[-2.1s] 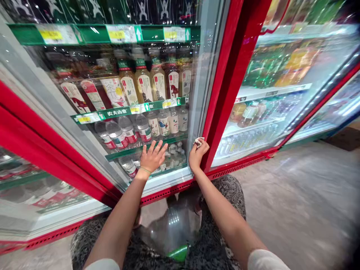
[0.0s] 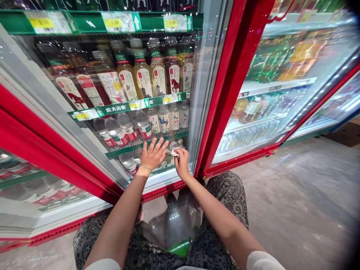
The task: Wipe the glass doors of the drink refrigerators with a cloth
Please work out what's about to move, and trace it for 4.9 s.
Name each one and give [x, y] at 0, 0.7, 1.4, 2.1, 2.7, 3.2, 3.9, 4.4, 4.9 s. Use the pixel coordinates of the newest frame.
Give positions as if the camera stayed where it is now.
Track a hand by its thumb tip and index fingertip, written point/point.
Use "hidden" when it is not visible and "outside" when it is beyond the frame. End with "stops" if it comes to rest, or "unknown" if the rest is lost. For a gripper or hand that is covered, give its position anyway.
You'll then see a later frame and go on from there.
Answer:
crumpled white cloth: [175, 151] [201, 149] [180, 160] [175, 161] [169, 147] [163, 148] [155, 171] [147, 171] [148, 169]
left hand: [163, 152]/[168, 142] [163, 152]/[167, 143] [162, 152]/[168, 142] [148, 170]/[154, 162] [144, 168]/[148, 161] [138, 171]/[143, 164] [131, 173]/[136, 166] [126, 173]/[131, 166] [117, 179]/[123, 171]
right hand: [178, 155]/[176, 150] [199, 151]/[201, 146] [182, 162]/[180, 159] [171, 169]/[174, 158] [169, 153]/[168, 147] [162, 155]/[162, 148] [156, 172]/[152, 169] [148, 173]/[145, 173] [143, 179]/[142, 176]

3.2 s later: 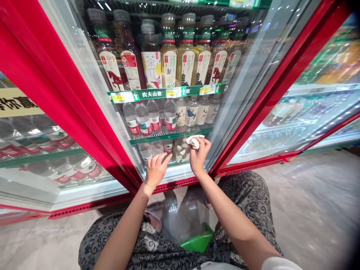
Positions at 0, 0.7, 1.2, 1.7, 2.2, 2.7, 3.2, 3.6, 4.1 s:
crumpled white cloth: [194, 141] [180, 163] [173, 163] [174, 161] [158, 162] [148, 166] [143, 166] [142, 166] [152, 167]
left hand: [165, 161]/[171, 155] [158, 162]/[164, 156] [153, 162]/[159, 156] [146, 166]/[152, 160] [137, 167]/[142, 160] [120, 169]/[124, 160] [118, 171]/[122, 162] [117, 172]/[120, 163] [124, 171]/[128, 162]
right hand: [192, 148]/[193, 141] [182, 164]/[178, 161] [175, 165]/[170, 164] [169, 170]/[166, 167] [159, 169]/[154, 172] [151, 171]/[139, 174] [147, 169]/[133, 172] [145, 171]/[134, 173] [155, 169]/[141, 172]

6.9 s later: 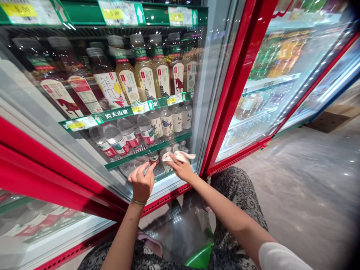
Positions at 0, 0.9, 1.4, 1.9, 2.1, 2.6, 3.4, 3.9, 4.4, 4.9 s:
crumpled white cloth: [180, 156] [202, 137] [211, 140] [190, 155] [205, 149] [192, 159] [126, 180] [132, 193] [148, 178] [160, 168]
left hand: [151, 170]/[155, 165] [150, 168]/[155, 162] [157, 167]/[162, 162] [154, 172]/[159, 166] [155, 173]/[160, 168] [139, 184]/[143, 178] [100, 207]/[104, 197] [102, 209]/[106, 198] [108, 203]/[113, 193] [131, 190]/[136, 183]
right hand: [174, 165]/[167, 162] [191, 147]/[197, 134] [203, 149]/[206, 138] [189, 160]/[187, 156] [202, 154]/[201, 148] [191, 163]/[189, 158] [128, 190]/[113, 192] [135, 202]/[122, 203] [150, 187]/[137, 186] [163, 173]/[160, 174]

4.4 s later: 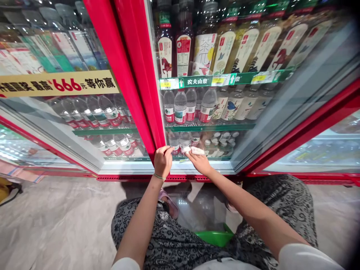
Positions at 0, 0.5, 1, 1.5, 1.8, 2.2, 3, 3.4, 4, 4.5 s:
crumpled white cloth: [194, 151] [215, 144] [223, 135] [200, 154] [206, 143] [215, 142] [238, 151] [263, 153] [266, 148] [277, 143]
left hand: [169, 153]/[174, 147] [186, 151]/[192, 147] [187, 152]/[194, 148] [187, 151]/[193, 148] [185, 151]/[190, 147] [186, 150]/[193, 146] [229, 157]/[233, 152] [250, 156]/[250, 152] [217, 153]/[228, 146] [206, 156]/[216, 149]
right hand: [193, 158]/[184, 153] [216, 150]/[213, 150] [220, 140]/[217, 140] [203, 156]/[200, 157] [203, 149]/[199, 147] [214, 149]/[210, 146] [246, 161]/[246, 144] [268, 154]/[269, 152] [260, 151]/[262, 147] [270, 148]/[270, 144]

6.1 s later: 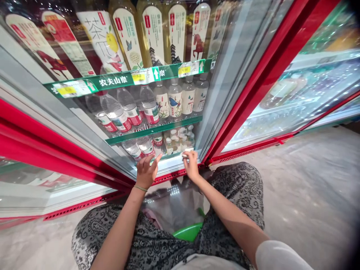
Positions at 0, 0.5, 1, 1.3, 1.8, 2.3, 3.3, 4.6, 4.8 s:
crumpled white cloth: [187, 154] [162, 159] [204, 144] [187, 149] [214, 141] [198, 142] [161, 145] [169, 151] [174, 137]
left hand: [155, 164]/[160, 155] [152, 165]/[158, 155] [149, 165]/[156, 157] [147, 166]/[154, 157] [151, 164]/[157, 157] [152, 164]/[157, 157] [141, 165]/[146, 156] [145, 165]/[150, 157] [149, 165]/[154, 157]
right hand: [186, 159]/[184, 154] [162, 168]/[156, 163] [200, 148]/[200, 143] [186, 156]/[184, 152] [211, 144]/[214, 140] unknown

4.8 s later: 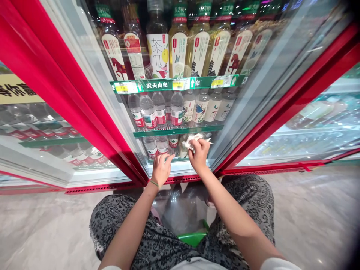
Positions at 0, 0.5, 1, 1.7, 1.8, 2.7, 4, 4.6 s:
crumpled white cloth: [195, 140] [201, 140] [216, 139] [220, 156] [201, 163] [165, 136] [147, 161] [172, 159]
left hand: [168, 162]/[174, 155] [171, 162]/[177, 156] [172, 162]/[178, 156] [170, 162]/[177, 156] [167, 162]/[174, 155] [144, 163]/[148, 155] [128, 172]/[130, 163] [144, 170]/[149, 162]
right hand: [191, 151]/[187, 144] [197, 150]/[195, 144] [211, 149]/[211, 143] [215, 158]/[216, 155] [201, 164]/[201, 161] [163, 145]/[158, 139] [148, 168]/[140, 166] [171, 164]/[163, 163]

